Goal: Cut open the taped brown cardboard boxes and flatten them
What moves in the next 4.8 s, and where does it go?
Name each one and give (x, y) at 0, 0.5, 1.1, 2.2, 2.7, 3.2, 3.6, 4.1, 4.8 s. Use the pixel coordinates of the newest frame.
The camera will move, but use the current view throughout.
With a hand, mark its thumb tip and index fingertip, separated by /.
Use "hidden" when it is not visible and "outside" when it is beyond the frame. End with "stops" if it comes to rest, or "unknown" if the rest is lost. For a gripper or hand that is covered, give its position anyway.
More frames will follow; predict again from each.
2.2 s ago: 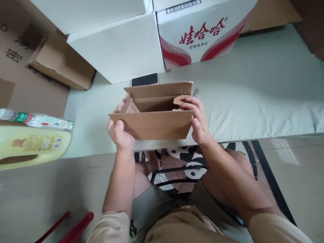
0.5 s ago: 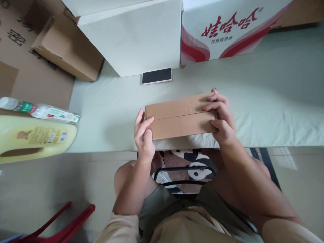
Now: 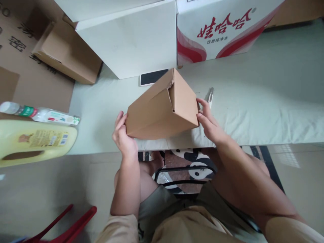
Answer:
small brown cardboard box: (162, 108) (163, 100) (171, 117) (164, 124) (165, 125) (165, 124) (160, 121) (164, 123) (164, 123)
white utility knife: (210, 99) (210, 99) (210, 99) (201, 112) (242, 107) (192, 119) (169, 124) (187, 142) (193, 154)
right hand: (196, 115)/(193, 100) (184, 129)/(184, 103) (190, 135)/(177, 120) (203, 121)/(203, 116) (215, 119)/(212, 101) unknown

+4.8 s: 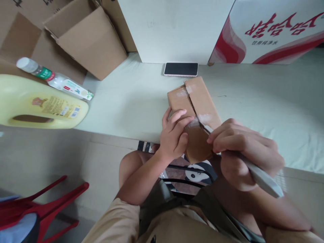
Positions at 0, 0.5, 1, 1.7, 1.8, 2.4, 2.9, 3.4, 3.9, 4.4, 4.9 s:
white utility knife: (243, 161) (264, 176) (274, 169) (277, 169) (277, 169) (256, 165) (239, 154) (294, 185) (296, 201) (245, 170) (265, 113)
right hand: (218, 149)/(215, 159) (236, 173)/(244, 187) (251, 161)/(253, 177) (248, 165)/(257, 183) (252, 167)/(264, 186) outside (277, 174)/(281, 194) (256, 165)/(256, 185) (242, 172)/(239, 186) (287, 202)/(287, 227) (262, 104)/(242, 104)

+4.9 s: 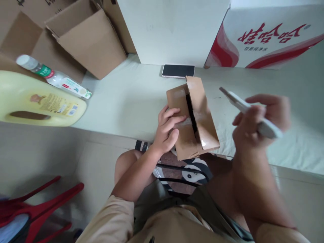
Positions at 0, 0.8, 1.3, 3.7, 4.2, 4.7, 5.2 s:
small brown cardboard box: (193, 118) (177, 113) (170, 97) (164, 118) (270, 137) outside (316, 52)
white utility knife: (251, 112) (211, 115) stops
left hand: (178, 130)/(186, 119) (153, 114)/(155, 113) (143, 103)/(140, 105) unknown
right hand: (247, 104)/(232, 104) (203, 114)/(205, 121) (190, 134)/(193, 113) (260, 174)/(207, 132) (281, 173)/(272, 158) outside/(319, 95) (242, 118)/(240, 116)

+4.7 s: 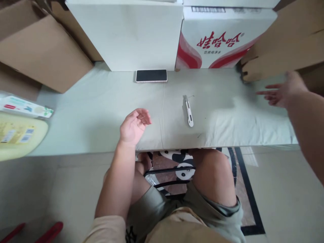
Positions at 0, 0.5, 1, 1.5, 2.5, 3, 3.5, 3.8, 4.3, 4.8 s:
small brown cardboard box: (283, 44) (250, 55) (250, 55) (250, 55) (250, 55) (250, 55) hidden hidden hidden hidden
small brown cardboard box: (43, 51) (43, 51) (43, 51) (50, 58) (156, 120) (150, 124) (151, 125) (150, 128) (151, 129) (152, 129)
left hand: (135, 113)/(143, 113) (114, 118)/(128, 118) (65, 123)/(71, 123) (59, 120)/(59, 122) (77, 121)/(105, 111) (82, 117)/(113, 123) (98, 114)/(113, 121) (104, 115)/(109, 115) (109, 115)/(110, 112) (113, 116)/(118, 112)
right hand: (281, 77)/(260, 86) (213, 113)/(211, 111) (122, 100)/(120, 95) (28, 70)/(28, 60) (174, 121)/(181, 104) (173, 121)/(172, 114) (177, 120)/(171, 118) (175, 125)/(169, 122) (183, 133)/(168, 122) (178, 128)/(168, 125)

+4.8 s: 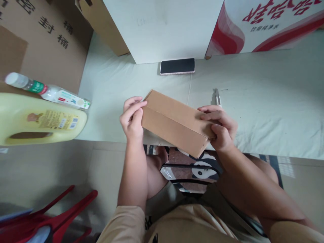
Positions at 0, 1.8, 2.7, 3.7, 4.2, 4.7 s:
small brown cardboard box: (177, 124) (169, 87) (167, 115) (170, 118) (183, 125) (181, 124)
white utility knife: (218, 99) (218, 99) (218, 99) (215, 102) (257, 81) (218, 113)
right hand: (210, 126)/(199, 122) (189, 132)/(197, 101) (193, 129)/(182, 125) (215, 114)/(217, 111) (230, 104)/(245, 87) (209, 131)/(205, 122)

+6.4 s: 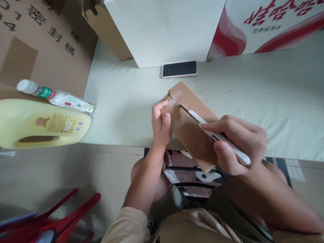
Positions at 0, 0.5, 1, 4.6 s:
small brown cardboard box: (193, 126) (193, 126) (194, 125) (196, 102)
white utility knife: (218, 136) (228, 144) (240, 152) (237, 104)
left hand: (167, 115)/(166, 102) (167, 114)/(165, 102) (166, 114)/(165, 101) (155, 102)/(163, 99)

